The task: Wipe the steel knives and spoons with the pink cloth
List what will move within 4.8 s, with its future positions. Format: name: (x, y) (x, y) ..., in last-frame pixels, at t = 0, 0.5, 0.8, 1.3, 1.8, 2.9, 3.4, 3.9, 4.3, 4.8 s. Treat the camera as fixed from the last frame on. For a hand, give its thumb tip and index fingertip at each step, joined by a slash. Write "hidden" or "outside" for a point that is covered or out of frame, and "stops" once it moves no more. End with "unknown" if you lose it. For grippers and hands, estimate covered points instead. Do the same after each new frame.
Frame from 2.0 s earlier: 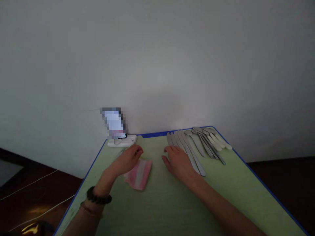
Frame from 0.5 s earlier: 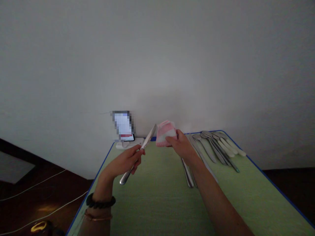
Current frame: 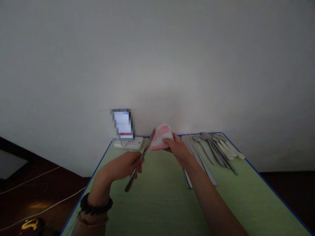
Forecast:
pink and white striped cloth: (161, 137) (159, 135) (159, 136) (157, 138) (180, 132) (175, 133) (160, 137) (149, 154) (162, 161) (144, 167)
steel table knife: (141, 159) (145, 153) (150, 153) (151, 155) (168, 148) (164, 146) (164, 136) (150, 147) (141, 152) (132, 158)
left hand: (145, 160)/(141, 167) (149, 152)/(144, 157) (153, 151)/(148, 165) (156, 155)/(149, 169) (154, 168)/(150, 176) (144, 165)/(136, 180) (149, 160)/(142, 173) (125, 123)/(131, 124) (107, 129)/(102, 144) (101, 128)/(101, 150)
right hand: (163, 139)/(164, 137) (169, 129)/(161, 130) (161, 134)/(157, 128) (163, 127)/(155, 129) (188, 119)/(180, 122) (184, 122)/(174, 125) (167, 126)/(160, 138) (145, 149)/(149, 157) (158, 159)/(163, 166) (137, 164)/(141, 171)

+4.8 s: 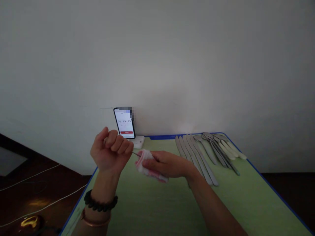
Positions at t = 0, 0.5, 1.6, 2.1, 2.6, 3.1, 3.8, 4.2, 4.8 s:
pink and white striped cloth: (149, 165) (159, 159) (168, 156) (147, 165) (171, 163) (153, 176) (164, 166) (158, 171) (170, 163)
steel table knife: (138, 156) (137, 149) (138, 147) (139, 153) (140, 150) (146, 165) (138, 152) (151, 163) (145, 152)
left hand: (107, 126)/(106, 147) (100, 129)/(93, 143) (95, 128)/(89, 142) (120, 128)/(112, 142) (98, 128)/(89, 142) (122, 129)/(113, 145) (96, 128)/(90, 145) (130, 134)/(125, 149) (106, 131)/(101, 144)
right hand: (142, 162)/(145, 170) (155, 155)/(156, 160) (162, 153)/(172, 159) (139, 162)/(145, 167) (163, 163)/(174, 166) (145, 174)/(158, 176) (159, 166)/(164, 169) (150, 170)/(162, 171) (163, 162)/(173, 165)

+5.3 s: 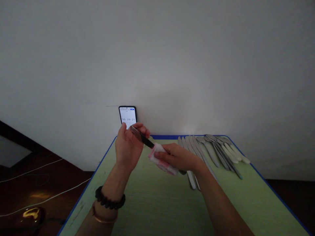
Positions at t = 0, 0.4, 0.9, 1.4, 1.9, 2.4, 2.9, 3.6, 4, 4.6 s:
pink and white striped cloth: (161, 159) (171, 133) (195, 128) (166, 137) (197, 127) (173, 132) (169, 138) (191, 131) (166, 138) (209, 126)
steel table knife: (157, 149) (175, 128) (172, 151) (171, 134) (179, 146) (174, 134) (170, 142) (177, 147) (167, 141) (183, 148)
left hand: (128, 120)/(139, 126) (155, 147)/(160, 151) (157, 169)/(148, 182) (164, 150)/(163, 157) (168, 156)/(158, 168) (169, 146)/(161, 157) (166, 152)/(160, 162) (172, 155)/(159, 167) (165, 149)/(161, 158) (168, 160)/(157, 172)
right hand: (154, 154)/(161, 161) (175, 122)/(165, 129) (202, 117)/(193, 120) (173, 128)/(161, 133) (208, 118)/(197, 118) (182, 123)/(167, 128) (176, 127)/(165, 134) (200, 120)/(192, 123) (173, 129)/(160, 136) (220, 115)/(209, 113)

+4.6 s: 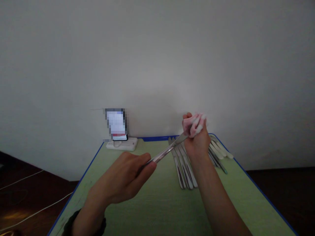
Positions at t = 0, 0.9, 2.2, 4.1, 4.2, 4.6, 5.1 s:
pink and white striped cloth: (194, 125) (183, 127) (161, 131) (170, 128) (173, 127) (159, 133) (158, 134)
steel table knife: (170, 148) (163, 147) (158, 147) (160, 142) (162, 143) (159, 139) (157, 143)
left hand: (155, 162)/(144, 175) (151, 159)/(143, 171) (155, 162)/(145, 172) (150, 158)/(139, 171) (151, 161)/(140, 174) (151, 155)/(141, 169) (154, 156)/(145, 168)
right hand: (203, 115)/(194, 114) (192, 117)/(184, 118) (165, 124)/(159, 129) (180, 118)/(163, 125) (182, 117)/(165, 123) (168, 123)/(153, 135) (164, 124)/(151, 137)

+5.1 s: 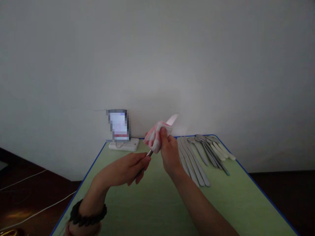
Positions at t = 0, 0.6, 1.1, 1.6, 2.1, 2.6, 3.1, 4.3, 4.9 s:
pink and white striped cloth: (157, 136) (158, 135) (165, 132) (151, 145) (146, 167) (146, 172) (150, 155) (144, 159) (148, 157)
steel table knife: (157, 145) (156, 145) (163, 141) (155, 147) (138, 159) (130, 165) (145, 148) (142, 156) (144, 153)
left hand: (153, 158)/(145, 170) (151, 163)/(142, 175) (145, 167)/(144, 173) (135, 134)/(137, 137) (106, 129)/(99, 144) (93, 134)/(88, 153) (134, 139)/(134, 143) (134, 150)/(134, 150) (134, 148)/(128, 161)
right hand: (163, 126)/(150, 138) (166, 126)/(153, 139) (173, 123)/(160, 135) (150, 134)/(149, 149) (138, 164)/(151, 171) (139, 171)/(152, 179) (144, 153)/(149, 157) (135, 168)/(141, 159) (136, 167)/(144, 158)

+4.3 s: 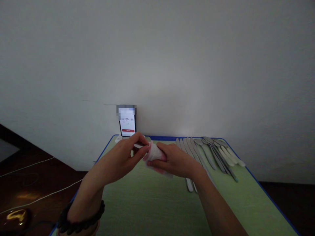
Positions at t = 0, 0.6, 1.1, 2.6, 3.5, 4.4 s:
pink and white striped cloth: (156, 157) (160, 155) (157, 157) (168, 171) (187, 158) (180, 165)
steel table knife: (155, 153) (156, 151) (158, 153) (151, 157) (156, 149) (161, 158)
left hand: (148, 147)/(147, 147) (148, 145)/(142, 157) (152, 144)/(143, 155) (133, 143)/(127, 148) (127, 136)/(122, 147) (134, 147)/(121, 159)
right hand: (147, 164)/(152, 157) (148, 163)/(155, 155) (146, 160)/(149, 153) (154, 168)/(164, 175) (178, 155)/(180, 162) (169, 162)/(176, 171)

